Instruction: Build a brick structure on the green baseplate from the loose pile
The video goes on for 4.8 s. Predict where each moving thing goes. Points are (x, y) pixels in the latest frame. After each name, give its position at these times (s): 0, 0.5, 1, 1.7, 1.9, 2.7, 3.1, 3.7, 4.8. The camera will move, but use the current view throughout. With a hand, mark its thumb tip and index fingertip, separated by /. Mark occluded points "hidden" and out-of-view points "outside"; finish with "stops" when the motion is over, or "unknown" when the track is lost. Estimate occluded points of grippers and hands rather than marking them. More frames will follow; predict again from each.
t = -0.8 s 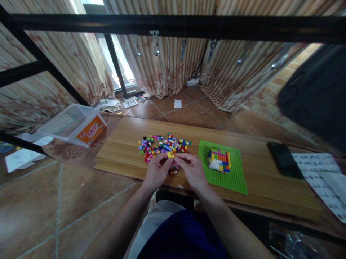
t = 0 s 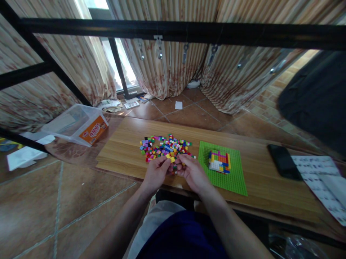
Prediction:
yellow brick: (171, 158) (171, 161) (169, 163) (174, 164) (172, 164) (178, 165) (208, 177) (233, 170) (215, 160)
left hand: (175, 160)/(174, 165) (174, 164)/(174, 166) (173, 164)/(170, 168) (178, 167)/(178, 170) (175, 167)/(175, 170) (180, 164)/(177, 166) (209, 173)/(206, 179) (209, 173)/(209, 168) (212, 172)/(210, 161)
right hand: (179, 158)/(177, 158) (173, 163)/(173, 165) (185, 158)/(186, 161) (175, 161)/(175, 165) (176, 158)/(175, 162) (182, 164)/(177, 160) (212, 180)/(208, 178) (237, 173)/(234, 174) (222, 162)/(219, 161)

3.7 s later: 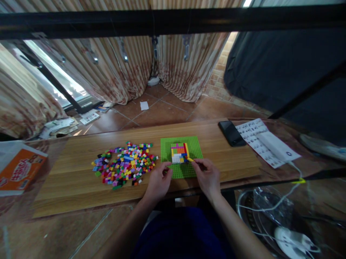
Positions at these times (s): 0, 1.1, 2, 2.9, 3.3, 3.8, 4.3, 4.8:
yellow brick: (190, 160) (174, 156) stops
left hand: (172, 170)/(172, 165) (174, 169)/(172, 158) (174, 170)/(173, 160) (167, 174)/(165, 162) (140, 185)/(143, 183) (138, 183)/(141, 180) (138, 183)/(140, 178) (135, 177)/(139, 177)
right hand: (193, 162)/(192, 163) (180, 155)/(178, 155) (180, 153)/(180, 152) (202, 158)/(202, 159) (167, 175)/(164, 175) (147, 154)/(141, 153) (143, 156)/(140, 157) (139, 176)/(137, 174)

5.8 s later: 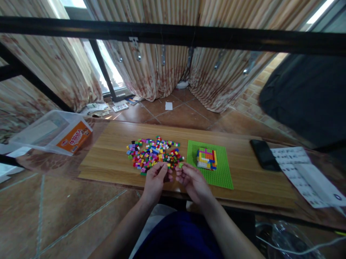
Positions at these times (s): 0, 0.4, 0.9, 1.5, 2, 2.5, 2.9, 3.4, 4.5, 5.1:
small pink brick: (165, 164) (169, 165) (176, 169) (172, 167) (168, 166) hidden hidden hidden hidden hidden
small lime green brick: (181, 165) (185, 175) hidden hidden hidden hidden hidden hidden hidden hidden
long light blue brick: hidden hidden hidden hidden hidden hidden hidden hidden (182, 174) (184, 205)
left hand: (169, 164)/(169, 167) (173, 167)/(175, 168) (178, 171)/(178, 172) (174, 169)/(174, 169) (170, 169)/(170, 169) (160, 161)/(161, 163) (156, 161)/(160, 161) (151, 163)/(153, 162) (176, 175)/(178, 175) (182, 175)/(183, 175)
right hand: (182, 167)/(180, 166) (179, 167)/(178, 167) (177, 170)/(176, 173) (178, 170)/(177, 170) (168, 168)/(168, 171) (166, 158)/(166, 159) (166, 152)/(161, 154) (159, 152)/(158, 153) (178, 176)/(177, 174) (188, 208)/(185, 207)

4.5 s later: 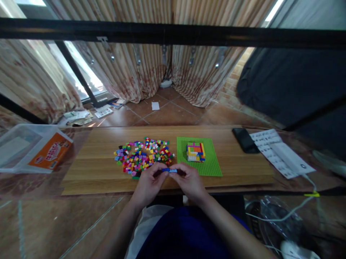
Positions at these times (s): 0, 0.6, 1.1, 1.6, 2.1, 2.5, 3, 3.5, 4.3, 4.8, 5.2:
long light blue brick: (173, 170) (179, 201) (204, 176) (208, 165) (193, 157) (193, 157) (194, 157) (193, 156) (193, 152) stops
long dark blue brick: (165, 170) (169, 168) (172, 163) (176, 164) (180, 163) hidden hidden hidden (183, 160) (194, 167) (200, 153)
left hand: (168, 173)/(170, 172) (172, 172)/(174, 172) (178, 165)/(173, 164) (180, 165)/(178, 164) (185, 156)/(181, 160) (190, 155)/(188, 158) (191, 156)/(190, 157) (192, 155)/(190, 155) (186, 153)/(187, 155) (196, 158)/(199, 160) (191, 158)/(190, 154)
right hand: (170, 174)/(169, 171) (184, 203)/(180, 202) (211, 178)/(207, 176) (214, 168)/(212, 166) (201, 157)/(197, 156) (200, 157)/(196, 155) (202, 157)/(198, 156) (200, 155)/(197, 155) (205, 161)/(201, 159) (200, 168)/(196, 166) (206, 153)/(203, 154)

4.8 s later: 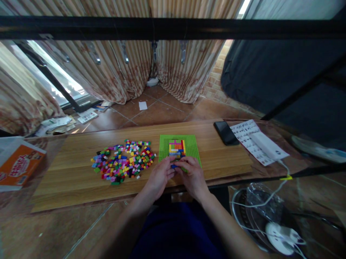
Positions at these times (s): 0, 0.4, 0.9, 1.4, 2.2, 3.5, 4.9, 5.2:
long dark blue brick: (174, 166) (181, 152) (179, 152) stops
left hand: (170, 158)/(177, 159) (169, 158)/(169, 153) (172, 162)/(175, 152) (170, 163)/(175, 151) (173, 162)/(177, 153) (139, 185)/(141, 178) (141, 183)/(143, 176) (140, 183)/(143, 176)
right hand: (178, 167)/(173, 165) (184, 151)/(182, 153) (181, 152)/(179, 154) (188, 151)/(182, 150) (183, 156)/(179, 155) (158, 158)/(155, 157) (183, 152)/(180, 155) (183, 152)/(180, 155)

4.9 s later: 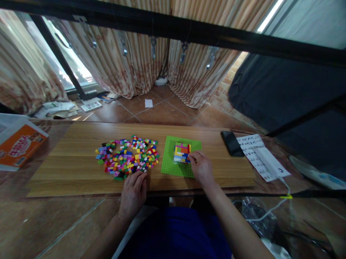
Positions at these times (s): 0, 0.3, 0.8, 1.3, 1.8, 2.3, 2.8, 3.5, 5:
left hand: (144, 181)/(148, 174) (144, 181)/(147, 174) (145, 181)/(147, 174) (144, 181)/(147, 174) (144, 181)/(148, 174) (143, 186)/(147, 180) (130, 190)/(134, 183) (126, 187)/(131, 182) (107, 173)/(110, 168)
right hand: (191, 156)/(187, 158) (190, 156)/(187, 159) (190, 156)/(187, 157) (190, 160)/(186, 153) (193, 166)/(191, 158) (159, 174)/(155, 173) (144, 168)/(141, 167) (140, 165)/(138, 164) (130, 155)/(129, 155)

